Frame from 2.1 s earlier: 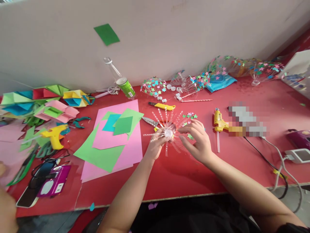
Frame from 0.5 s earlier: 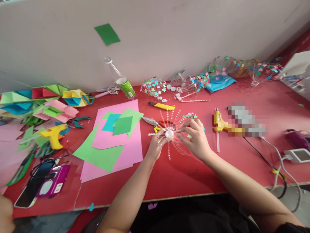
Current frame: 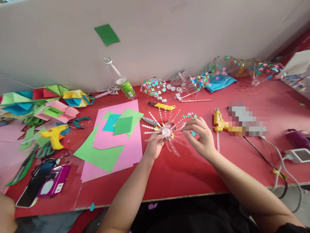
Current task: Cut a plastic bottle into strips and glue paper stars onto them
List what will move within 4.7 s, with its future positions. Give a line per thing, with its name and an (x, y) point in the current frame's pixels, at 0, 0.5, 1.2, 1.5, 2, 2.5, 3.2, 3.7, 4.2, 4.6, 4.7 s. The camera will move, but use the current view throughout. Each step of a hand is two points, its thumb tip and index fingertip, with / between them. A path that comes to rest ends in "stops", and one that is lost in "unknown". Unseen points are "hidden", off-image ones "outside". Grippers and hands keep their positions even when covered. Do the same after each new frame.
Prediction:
left hand: (166, 135)/(167, 129) (163, 132)/(166, 129) (164, 132)/(167, 130) (165, 133)/(168, 130) (167, 133)/(169, 132) (170, 134)/(172, 131) (172, 134)/(174, 131) (170, 133)/(171, 130) (165, 132)/(168, 129) stops
right hand: (186, 130)/(182, 134) (185, 131)/(181, 133) (179, 136)/(173, 136) (176, 136)/(174, 134) (173, 139)/(171, 140) (174, 136)/(174, 139) (176, 135)/(177, 139) (174, 135)/(175, 139) (181, 132)/(178, 132) stops

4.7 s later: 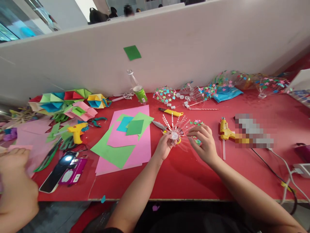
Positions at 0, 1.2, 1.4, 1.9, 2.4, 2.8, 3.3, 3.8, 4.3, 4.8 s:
left hand: (174, 135)/(176, 131) (177, 136)/(178, 133) (178, 136)/(179, 133) (176, 135)/(177, 134) (171, 132)/(173, 132) (171, 131)/(173, 134) (173, 132)/(174, 137) stops
right hand: (190, 135)/(187, 137) (181, 139)/(182, 142) (181, 139)/(181, 142) (184, 137)/(183, 139) (197, 133)/(193, 134) (192, 136)/(188, 133) (190, 138)/(187, 138) (187, 140)/(183, 138) (181, 141)/(180, 142) (194, 136)/(189, 135)

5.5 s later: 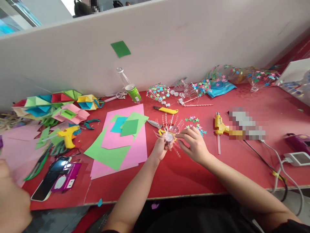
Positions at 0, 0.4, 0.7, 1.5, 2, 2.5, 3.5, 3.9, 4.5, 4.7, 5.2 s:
right hand: (180, 139)/(175, 139) (177, 141)/(175, 139) (174, 142)/(174, 143) (177, 138)/(179, 143) (180, 137)/(179, 138) (186, 135)/(183, 128) (189, 131)/(185, 134) (189, 134)/(184, 135) (189, 133)/(185, 135) (188, 135)/(184, 137) (189, 137)/(184, 137)

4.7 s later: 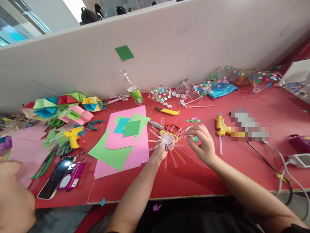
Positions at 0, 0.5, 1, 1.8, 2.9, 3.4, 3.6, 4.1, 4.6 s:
right hand: (189, 135)/(185, 137) (190, 137)/(186, 138) (181, 140)/(178, 139) (178, 142)/(179, 145) (179, 140)/(176, 140) (182, 143)/(178, 146) (177, 144)/(174, 144) (174, 146)/(172, 147) (180, 143)/(176, 145)

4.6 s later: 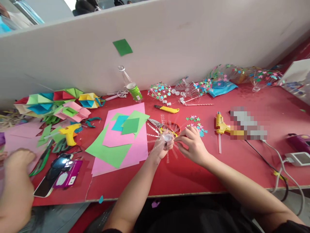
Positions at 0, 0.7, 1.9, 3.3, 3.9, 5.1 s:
right hand: (179, 141)/(175, 142) (187, 132)/(183, 134) (183, 135)/(180, 137) (178, 140)/(176, 141) (176, 140)/(176, 142) (181, 135)/(179, 135)

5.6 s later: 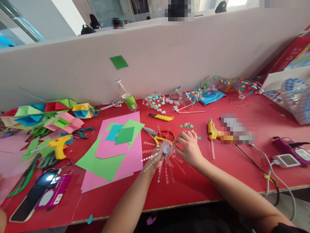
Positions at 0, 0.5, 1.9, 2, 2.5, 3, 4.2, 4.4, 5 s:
clear plastic bottle top cut into strips: (166, 149) (167, 150) (165, 148) (165, 148) (165, 149) (163, 146) stops
right hand: (173, 143)/(175, 145) (173, 143)/(175, 146) (179, 140)/(176, 137) (178, 141)/(176, 138) (181, 139)/(179, 141) (177, 149)/(173, 148) (173, 148)/(168, 150) stops

